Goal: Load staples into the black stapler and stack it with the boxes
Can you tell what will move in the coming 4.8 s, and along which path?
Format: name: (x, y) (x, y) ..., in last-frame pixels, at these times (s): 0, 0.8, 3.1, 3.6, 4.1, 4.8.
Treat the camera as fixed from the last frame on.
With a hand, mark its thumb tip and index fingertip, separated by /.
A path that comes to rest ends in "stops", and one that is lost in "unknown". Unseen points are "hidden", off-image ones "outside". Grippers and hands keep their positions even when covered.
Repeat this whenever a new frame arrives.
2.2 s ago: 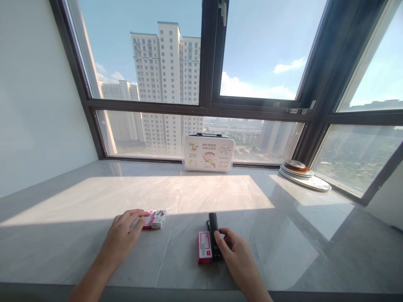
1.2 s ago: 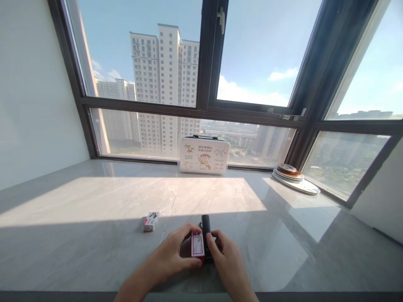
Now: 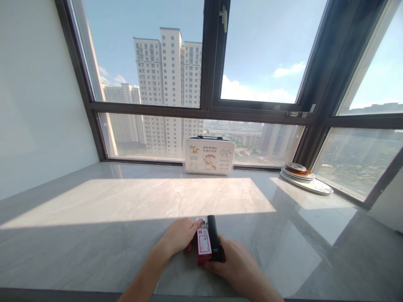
black stapler: (214, 237) (287, 230) stops
pink staple box: (204, 242) (281, 233) stops
pink staple box: (204, 258) (280, 243) stops
pink staple box: (204, 263) (280, 248) stops
small white printed box: (203, 224) (271, 218) (268, 219) stops
left hand: (203, 219)/(196, 243) (273, 227)/(267, 220) unknown
right hand: (210, 266)/(209, 246) (287, 250)/(280, 241) (220, 250)/(223, 259) (220, 250)/(222, 260) (224, 245)/(222, 251) unknown

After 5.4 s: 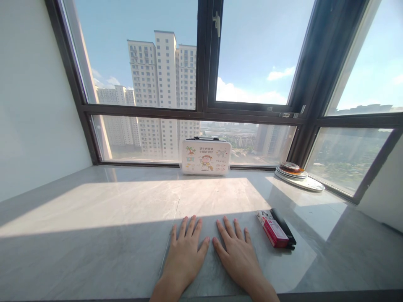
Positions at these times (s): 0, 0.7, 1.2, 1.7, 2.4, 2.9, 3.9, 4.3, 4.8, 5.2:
black stapler: (283, 228) (283, 228) (283, 228) (283, 228) (283, 228) (283, 228) (223, 237) (225, 240) stops
pink staple box: (277, 231) (277, 231) (277, 231) (277, 231) (277, 231) (277, 231) (192, 226) (167, 222) (170, 225) (170, 225)
pink staple box: (275, 237) (275, 237) (275, 237) (275, 237) (275, 237) (275, 237) (189, 237) (161, 231) (156, 239) (153, 244)
pink staple box: (274, 243) (274, 243) (274, 243) (274, 243) (274, 243) (274, 243) (199, 228) (193, 235) (193, 235) (198, 233)
small white printed box: (264, 216) (264, 216) (264, 216) (264, 216) (264, 216) (264, 216) (200, 214) stops

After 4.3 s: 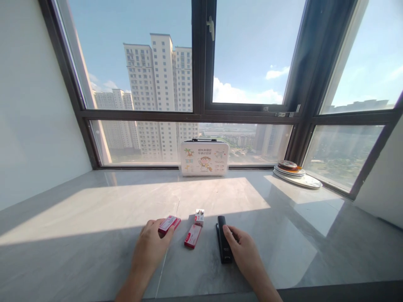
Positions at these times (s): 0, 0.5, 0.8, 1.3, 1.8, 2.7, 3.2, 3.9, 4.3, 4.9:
black stapler: (224, 239) (224, 240) (224, 239) (206, 234) (221, 234) stops
pink staple box: (162, 233) (157, 241) (154, 246) stops
pink staple box: (193, 236) (193, 236) (198, 234) (206, 255) (204, 254) (204, 256) (200, 256) (200, 258) (214, 256) (210, 255)
left hand: (170, 227)/(168, 223) (177, 235)/(174, 227) (202, 234)/(198, 224) (210, 276)/(210, 239) (196, 267)/(198, 250) (196, 267)/(198, 250) (195, 268)/(198, 250) (197, 267)/(197, 252) (195, 255)/(190, 269) (201, 249)/(204, 249)
right hand: (226, 227)/(222, 235) (222, 230)/(223, 230) (223, 231)/(225, 232) (206, 235)/(205, 228) (253, 225)/(245, 231) (203, 240)/(202, 238) (201, 247)/(198, 248) (211, 257)/(206, 256) (228, 239)/(235, 258) (240, 223)/(238, 218)

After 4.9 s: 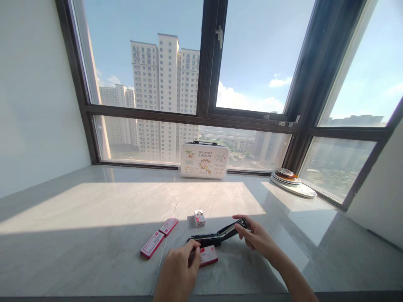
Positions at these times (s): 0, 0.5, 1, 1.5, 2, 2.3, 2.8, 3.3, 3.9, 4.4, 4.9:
black stapler: (218, 237) (203, 234) (206, 236) (205, 235) (221, 235) (209, 229) (155, 233) (154, 234) (160, 234) stops
pink staple box: (168, 226) (168, 226) (168, 226) (170, 224) (186, 217) (192, 217) (144, 221) (144, 220) (145, 225) stops
pink staple box: (207, 256) (210, 257) (179, 250) (164, 241) hidden hidden hidden hidden (145, 246) stops
small white printed box: (200, 218) (200, 218) (200, 218) (200, 218) (200, 218) (201, 219) (152, 223) stops
left hand: (198, 249)/(201, 250) (200, 248)/(202, 253) (183, 251)/(182, 252) (169, 242)/(173, 221) (197, 231)/(196, 210) (201, 229)/(204, 215) (146, 233)/(157, 219) (146, 233)/(156, 218) (177, 242)/(187, 224) (200, 246)/(200, 228) (200, 247)/(201, 229)
right hand: (237, 226)/(235, 222) (200, 239)/(204, 236) (204, 236)/(207, 233) (204, 235)/(206, 230) (215, 221)/(221, 232) (209, 221)/(207, 231) (157, 233)/(154, 235) (155, 233)/(152, 230) (207, 232)/(207, 222) (210, 246)/(214, 228) (211, 247)/(214, 228)

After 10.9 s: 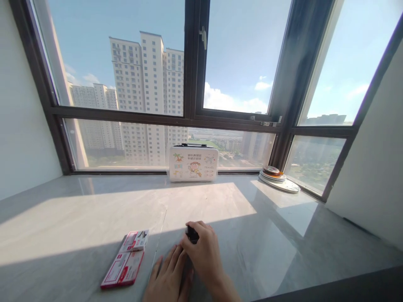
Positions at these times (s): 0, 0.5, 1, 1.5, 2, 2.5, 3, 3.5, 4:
black stapler: (191, 237) (205, 237) (205, 237) (205, 237) (205, 237) (205, 237) (205, 237) (205, 237) hidden
pink staple box: (131, 268) (158, 274) (186, 280) (199, 266) (200, 270) (187, 275) (201, 272) stops
silver staple strip: hidden hidden hidden hidden hidden hidden (202, 267) (198, 269) (190, 244)
left hand: (187, 273)/(189, 250) (167, 269)/(160, 246) (183, 291)/(193, 272) (185, 282)/(189, 256) (185, 285)/(191, 258) (184, 289)/(190, 259) (186, 286)/(189, 251) (186, 264)/(189, 265) unknown
right hand: (188, 232)/(187, 224) (246, 231)/(240, 227) (199, 265)/(203, 279) (214, 253)/(220, 252) (208, 261)/(211, 263) (190, 274)/(188, 276) (211, 263)/(209, 263) (207, 285)/(205, 269) (197, 247)/(194, 247)

